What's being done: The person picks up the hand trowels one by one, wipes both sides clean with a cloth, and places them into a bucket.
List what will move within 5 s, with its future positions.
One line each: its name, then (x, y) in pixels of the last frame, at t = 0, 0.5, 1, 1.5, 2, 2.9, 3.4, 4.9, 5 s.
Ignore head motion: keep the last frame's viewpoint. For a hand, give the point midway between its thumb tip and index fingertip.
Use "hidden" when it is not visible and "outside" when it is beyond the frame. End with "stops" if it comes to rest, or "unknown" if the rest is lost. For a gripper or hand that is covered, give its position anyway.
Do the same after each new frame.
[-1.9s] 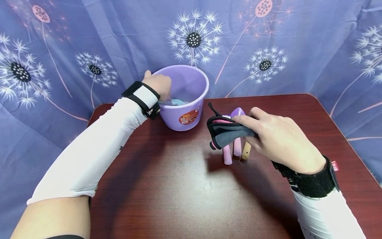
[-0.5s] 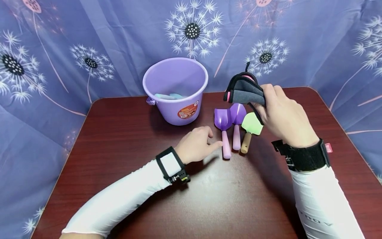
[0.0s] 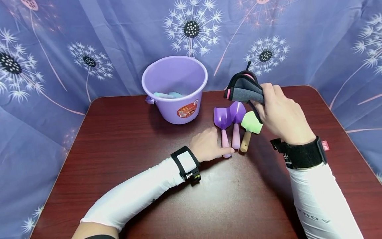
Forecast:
folded gray and pink cloth: (245, 90) (245, 91) (244, 92) (238, 101) (228, 109) (232, 100) (240, 91) (215, 106) (214, 107)
square purple trowel with pink handle: (224, 129) (221, 130) (215, 121) (206, 112) (195, 115) (180, 113) (184, 109) (180, 109) (179, 109)
left hand: (227, 146) (216, 140) (211, 129) (202, 120) (191, 123) (184, 123) stops
right hand: (260, 97) (258, 98) (257, 97) (254, 99) (242, 104) (250, 95) (260, 91) (229, 105) (229, 105)

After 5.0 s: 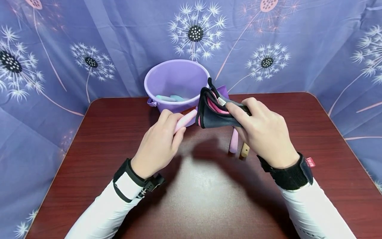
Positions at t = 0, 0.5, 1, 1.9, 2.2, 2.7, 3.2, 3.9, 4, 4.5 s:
folded gray and pink cloth: (218, 111) (227, 108) (237, 100) (224, 107) (222, 110) (217, 114) (223, 112) (234, 105) (235, 105) (235, 108)
square purple trowel with pink handle: (196, 112) (196, 111) (194, 109) (195, 108) (195, 109) (194, 108) (191, 106) (192, 106) (193, 107) (196, 111)
left hand: (186, 125) (184, 124) (183, 122) (184, 122) (185, 122) (183, 121) (180, 119) (180, 119) (181, 120) (185, 125)
right hand: (234, 109) (242, 103) (251, 98) (234, 108) (231, 110) (231, 114) (236, 111) (245, 103) stops

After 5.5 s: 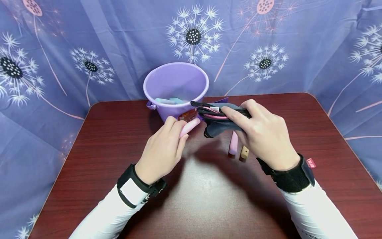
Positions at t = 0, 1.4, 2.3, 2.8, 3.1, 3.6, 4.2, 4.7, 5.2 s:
folded gray and pink cloth: (221, 118) (235, 101) (216, 116) (217, 123) (217, 126) (222, 123) (238, 105) (245, 97) (237, 102)
square purple trowel with pink handle: (199, 119) (197, 115) (193, 112) (184, 103) (182, 101) (190, 109) (195, 114) stops
left hand: (188, 131) (187, 128) (184, 126) (175, 118) (172, 117) (177, 126) stops
right hand: (231, 115) (250, 99) (229, 114) (229, 119) (227, 120) (231, 117) (253, 99) (259, 95) (252, 102)

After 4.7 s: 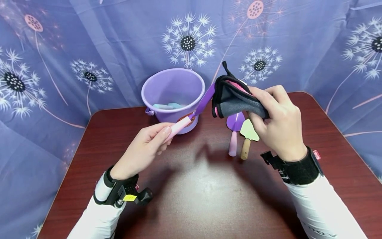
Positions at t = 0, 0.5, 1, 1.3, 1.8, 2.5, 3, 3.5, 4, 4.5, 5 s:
folded gray and pink cloth: (238, 99) (230, 104) (221, 116) (218, 120) (221, 119) (234, 105) (234, 103) (227, 111) (221, 118) (218, 122) (225, 114)
right hand: (251, 97) (245, 104) (231, 112) (228, 115) (234, 113) (247, 101) (248, 102) (239, 109) (230, 114) (226, 116) (236, 110)

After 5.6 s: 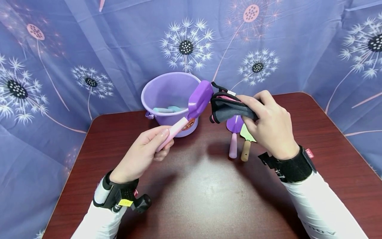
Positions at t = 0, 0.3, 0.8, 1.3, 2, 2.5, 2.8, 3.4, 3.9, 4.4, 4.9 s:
folded gray and pink cloth: (232, 108) (232, 107) (226, 115) (220, 122) (219, 123) (226, 115) (231, 110) (233, 106) (232, 109) (228, 117) (224, 127)
left hand: (174, 137) (174, 137) (172, 137) (172, 138) (178, 136) (180, 136) (181, 138) (184, 135) stops
right hand: (244, 105) (245, 105) (238, 111) (228, 117) (228, 117) (238, 110) (242, 107) (246, 105) (243, 108) (237, 117) (233, 123)

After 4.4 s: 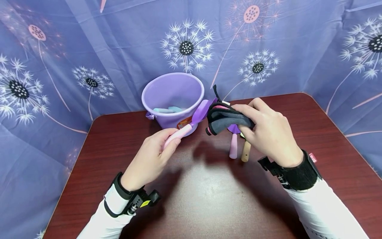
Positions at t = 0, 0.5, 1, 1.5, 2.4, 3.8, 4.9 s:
folded gray and pink cloth: (229, 118) (224, 127) (220, 135) (220, 139) (220, 141) stops
square purple trowel with pink handle: (192, 124) (193, 124) (194, 124) (190, 117) (166, 88) (166, 100) (168, 109)
left hand: (184, 138) (184, 138) (184, 138) (180, 130) (156, 98) (160, 102) (165, 107)
right hand: (237, 117) (233, 123) (230, 131) (229, 135) (230, 136) stops

